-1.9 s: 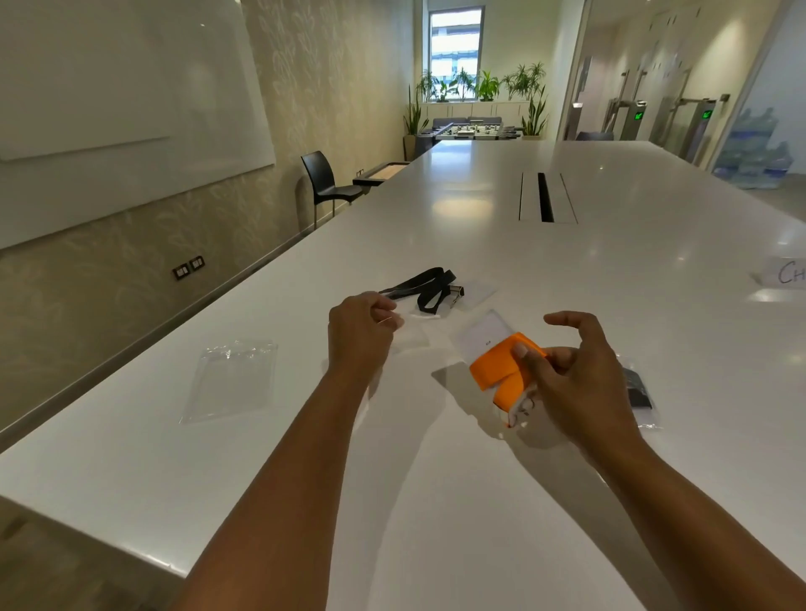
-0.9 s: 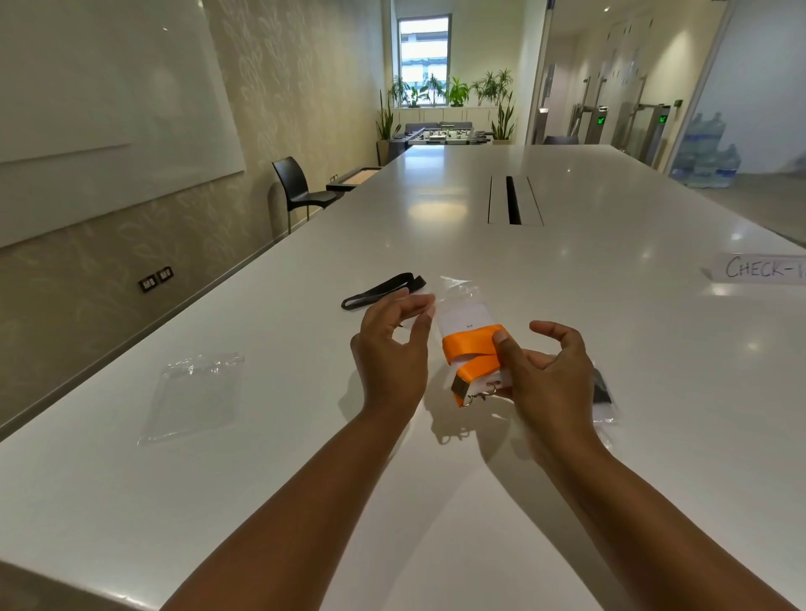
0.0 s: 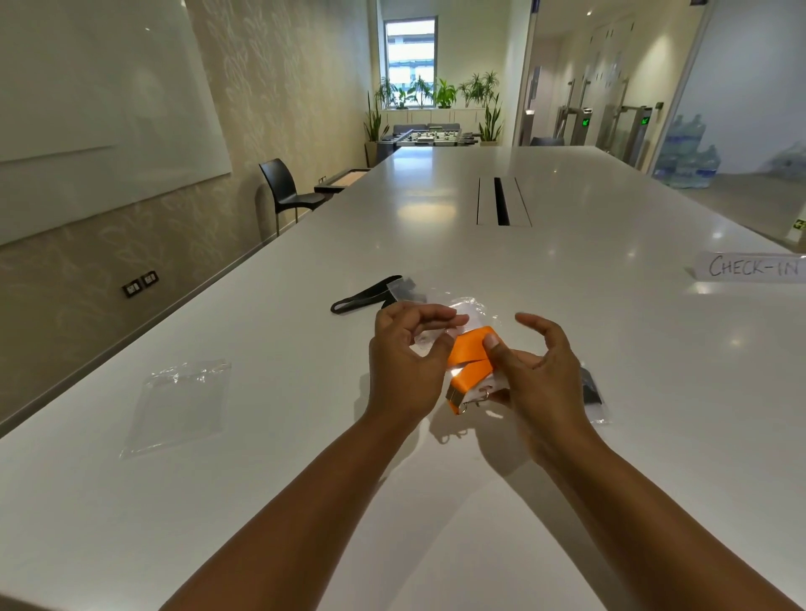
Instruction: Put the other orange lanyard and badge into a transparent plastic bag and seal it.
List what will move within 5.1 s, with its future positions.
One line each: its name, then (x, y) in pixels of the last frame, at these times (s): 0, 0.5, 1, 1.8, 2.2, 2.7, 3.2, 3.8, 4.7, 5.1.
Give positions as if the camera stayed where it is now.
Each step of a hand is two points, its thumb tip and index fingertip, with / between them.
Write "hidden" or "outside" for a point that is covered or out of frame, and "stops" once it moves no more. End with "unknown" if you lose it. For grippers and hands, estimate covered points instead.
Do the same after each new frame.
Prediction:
orange lanyard with white badge: (469, 350) (466, 348) (467, 343) (506, 316) (495, 324) (497, 333) (481, 332) (485, 321) (477, 321) (466, 326)
transparent plastic bag: (458, 310) (455, 304) (463, 287) (492, 263) (483, 278) (492, 296) (480, 298) (496, 287) (502, 286) (493, 292)
left hand: (455, 326)/(456, 313) (464, 329)/(427, 279) (426, 319)/(439, 311) (473, 339)/(480, 329) (499, 384)/(473, 306) (480, 363)/(469, 313) (442, 326)/(444, 318) (453, 336)/(458, 346) (436, 329)/(439, 330) (428, 322)/(431, 318)
right hand: (485, 335)/(518, 307) (486, 339)/(487, 320) (488, 335)/(498, 310) (531, 315)/(553, 297) (519, 321)/(542, 306) (514, 326)/(539, 308) (496, 335)/(513, 304) (494, 334)/(513, 310) (479, 336)/(512, 303) (469, 342)/(477, 314)

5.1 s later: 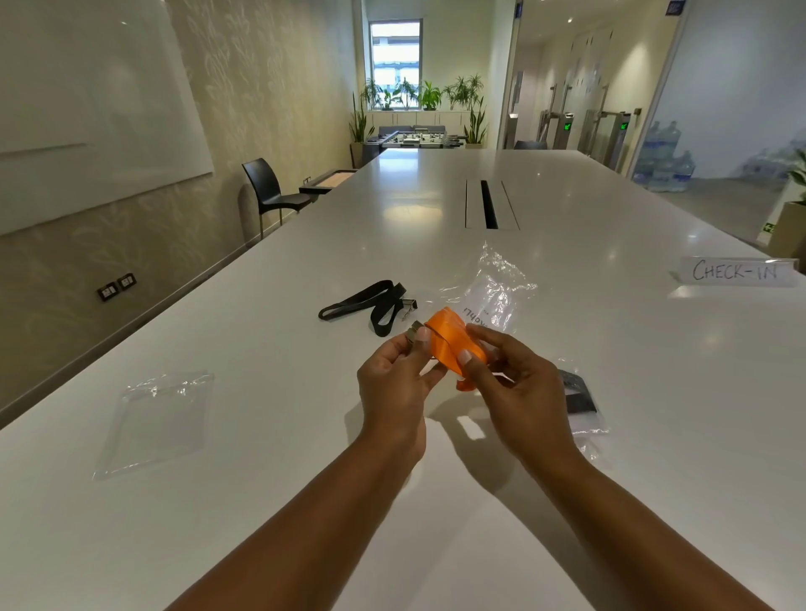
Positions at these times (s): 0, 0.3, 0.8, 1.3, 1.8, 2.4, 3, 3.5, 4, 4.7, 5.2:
orange lanyard with white badge: (461, 335) (459, 336) (461, 335) (475, 356) (475, 352) (475, 334) (469, 330) (473, 355) (434, 354) (459, 349) (465, 362)
transparent plastic bag: (489, 300) (479, 305) (490, 310) (497, 311) (501, 308) (497, 316) (460, 320) (462, 332) (431, 343) (458, 353) (461, 366)
left hand: (422, 331)/(425, 327) (424, 324)/(426, 318) (433, 334)/(436, 324) (477, 352)/(473, 324) (478, 352)/(473, 324) (461, 351)/(468, 324) (463, 355)/(468, 336) (461, 362)/(471, 329) (433, 338)/(419, 310) (427, 350)/(437, 335) (433, 372)/(441, 354)
right hand: (465, 352)/(472, 323) (461, 352)/(469, 322) (461, 357)/(470, 336) (489, 346)/(496, 325) (485, 348)/(490, 320) (474, 346)/(489, 311) (486, 338)/(485, 335) (489, 344)/(474, 336) (423, 388)/(450, 335) (481, 360)/(466, 329) (466, 384)/(457, 369)

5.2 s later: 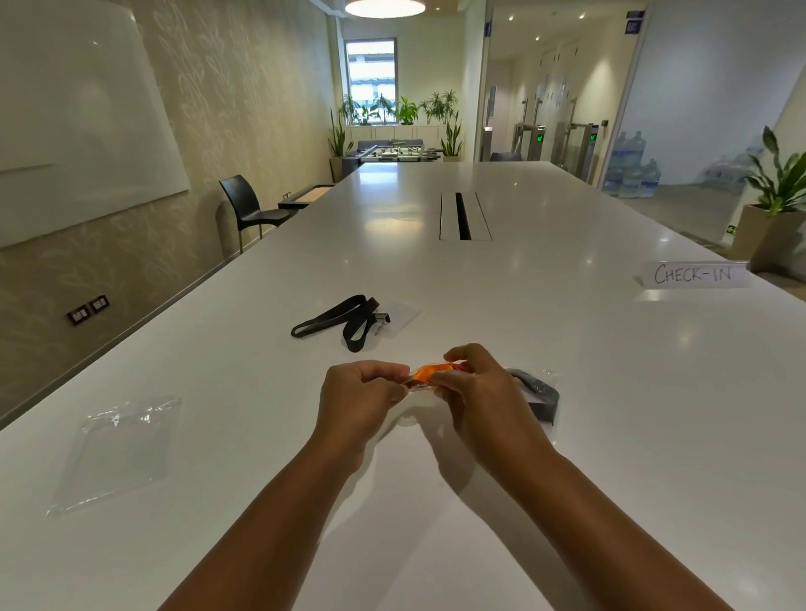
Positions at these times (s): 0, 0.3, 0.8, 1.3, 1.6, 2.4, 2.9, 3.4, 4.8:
orange lanyard with white badge: (432, 374) (435, 374) (410, 352) (424, 340) (434, 336) (437, 326) (416, 323) (442, 342) (439, 352)
transparent plastic bag: (428, 379) (432, 379) (415, 337) (415, 314) (427, 312) (434, 308) (413, 303) (432, 329) (425, 332)
left hand: (401, 387)/(408, 368) (404, 386)/(408, 372) (407, 363)/(396, 330) (413, 350)/(411, 320) (417, 352)/(416, 314) (438, 360)/(430, 333) (403, 349)/(404, 333) (435, 358)/(447, 347) (417, 351)/(419, 332)
right hand: (433, 397)/(425, 382) (439, 393)/(424, 374) (422, 377)/(413, 366) (430, 360)/(455, 325) (442, 355)/(451, 325) (460, 347)/(466, 335) (440, 353)/(447, 339) (483, 335)/(488, 330) (439, 358)/(449, 330)

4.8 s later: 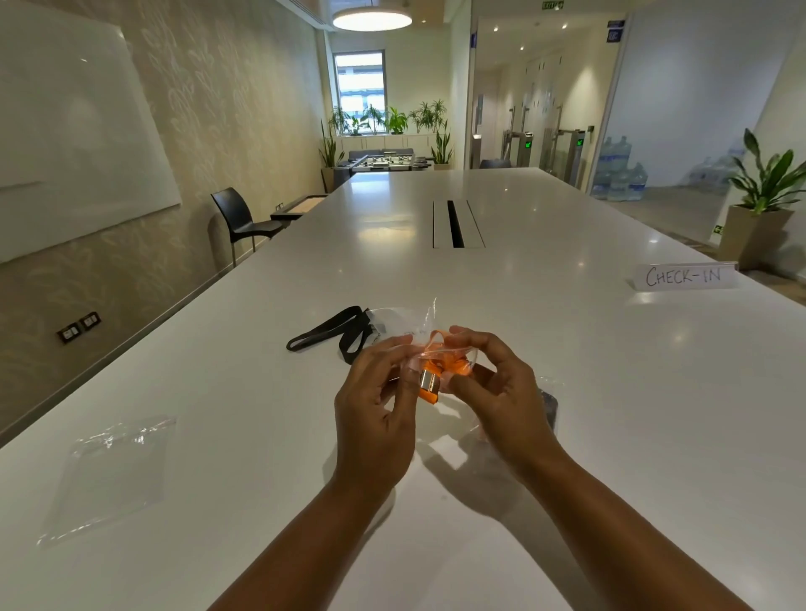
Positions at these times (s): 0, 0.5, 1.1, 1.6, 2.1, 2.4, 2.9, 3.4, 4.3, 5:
orange lanyard with white badge: (436, 363) (446, 349) (417, 367) (420, 380) (409, 373) (409, 374) (409, 375) (398, 384) (416, 390) (412, 400)
transparent plastic bag: (422, 344) (439, 335) (409, 393) (409, 412) (400, 409) (401, 410) (404, 412) (398, 417) (410, 423) (411, 434)
left hand: (414, 364)/(415, 344) (435, 372)/(438, 348) (387, 356)/(388, 344) (399, 364)/(399, 350) (377, 354)/(377, 342) (377, 357)/(377, 348) (370, 361)/(377, 357) (378, 356)/(380, 350) (387, 357)/(394, 346) (378, 350)/(380, 369)
right hand: (436, 369)/(445, 340) (457, 356)/(472, 361) (465, 343)/(455, 346) (445, 358)/(439, 352) (421, 387)/(435, 357) (419, 387)/(436, 359) (424, 387)/(445, 343) (415, 396)/(424, 369) (459, 361)/(459, 344) (451, 378)/(443, 339)

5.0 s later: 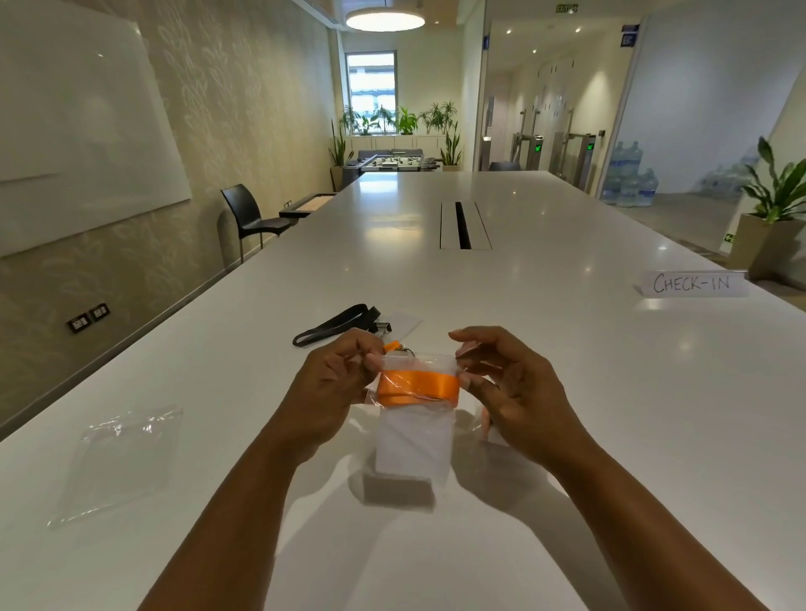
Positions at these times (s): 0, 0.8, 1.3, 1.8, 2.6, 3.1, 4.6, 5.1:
orange lanyard with white badge: (417, 398) (411, 396) (399, 402) (413, 404) (425, 426) (413, 432) (400, 403) (400, 407)
transparent plastic bag: (414, 431) (408, 413) (393, 425) (410, 430) (421, 437) (413, 439) (398, 410) (397, 414)
left hand: (384, 347)/(386, 367) (389, 348)/(406, 359) (394, 350)/(418, 345) (375, 344)/(403, 337) (402, 358)/(420, 379) (401, 359)/(413, 373) (369, 336)/(378, 341) (376, 340)/(385, 345)
right hand: (456, 377)/(449, 338) (426, 416)/(440, 360) (412, 406)/(413, 386) (438, 390)/(443, 395) (447, 366)/(432, 341) (430, 390)/(429, 371) (431, 391)/(433, 367) (428, 390)/(439, 349)

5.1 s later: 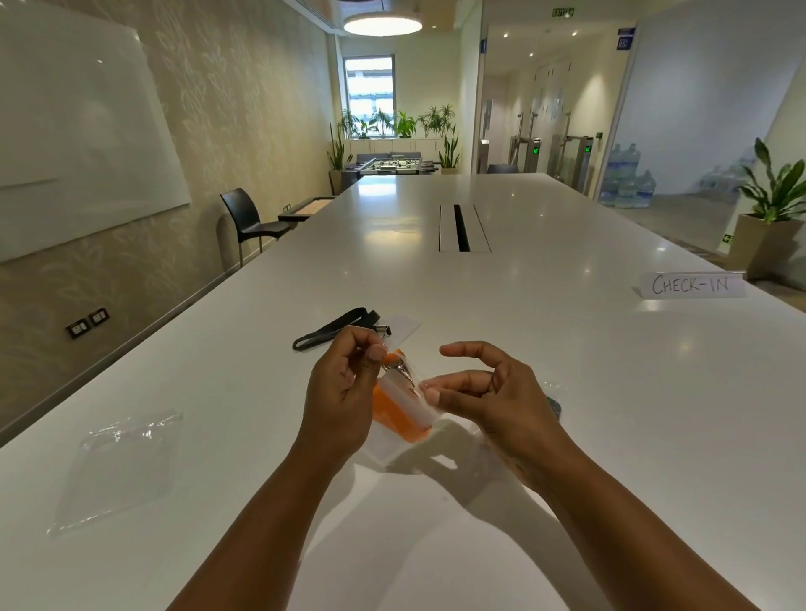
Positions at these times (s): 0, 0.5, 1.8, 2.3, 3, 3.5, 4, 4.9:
orange lanyard with white badge: (399, 411) (401, 409) (416, 434) (370, 467) (444, 426) (433, 429) (434, 443) (410, 415)
transparent plastic bag: (397, 418) (403, 415) (414, 434) (372, 476) (445, 434) (430, 442) (427, 459) (407, 423)
left hand: (375, 345)/(384, 349) (390, 353)/(399, 359) (403, 358)/(409, 366) unknown
right hand: (427, 394)/(438, 353) (411, 403)/(403, 379) (408, 403)/(391, 394) (416, 400)/(406, 363) (469, 362)/(469, 357) (431, 389)/(455, 331) (437, 387)/(443, 349) (454, 379)/(467, 345)

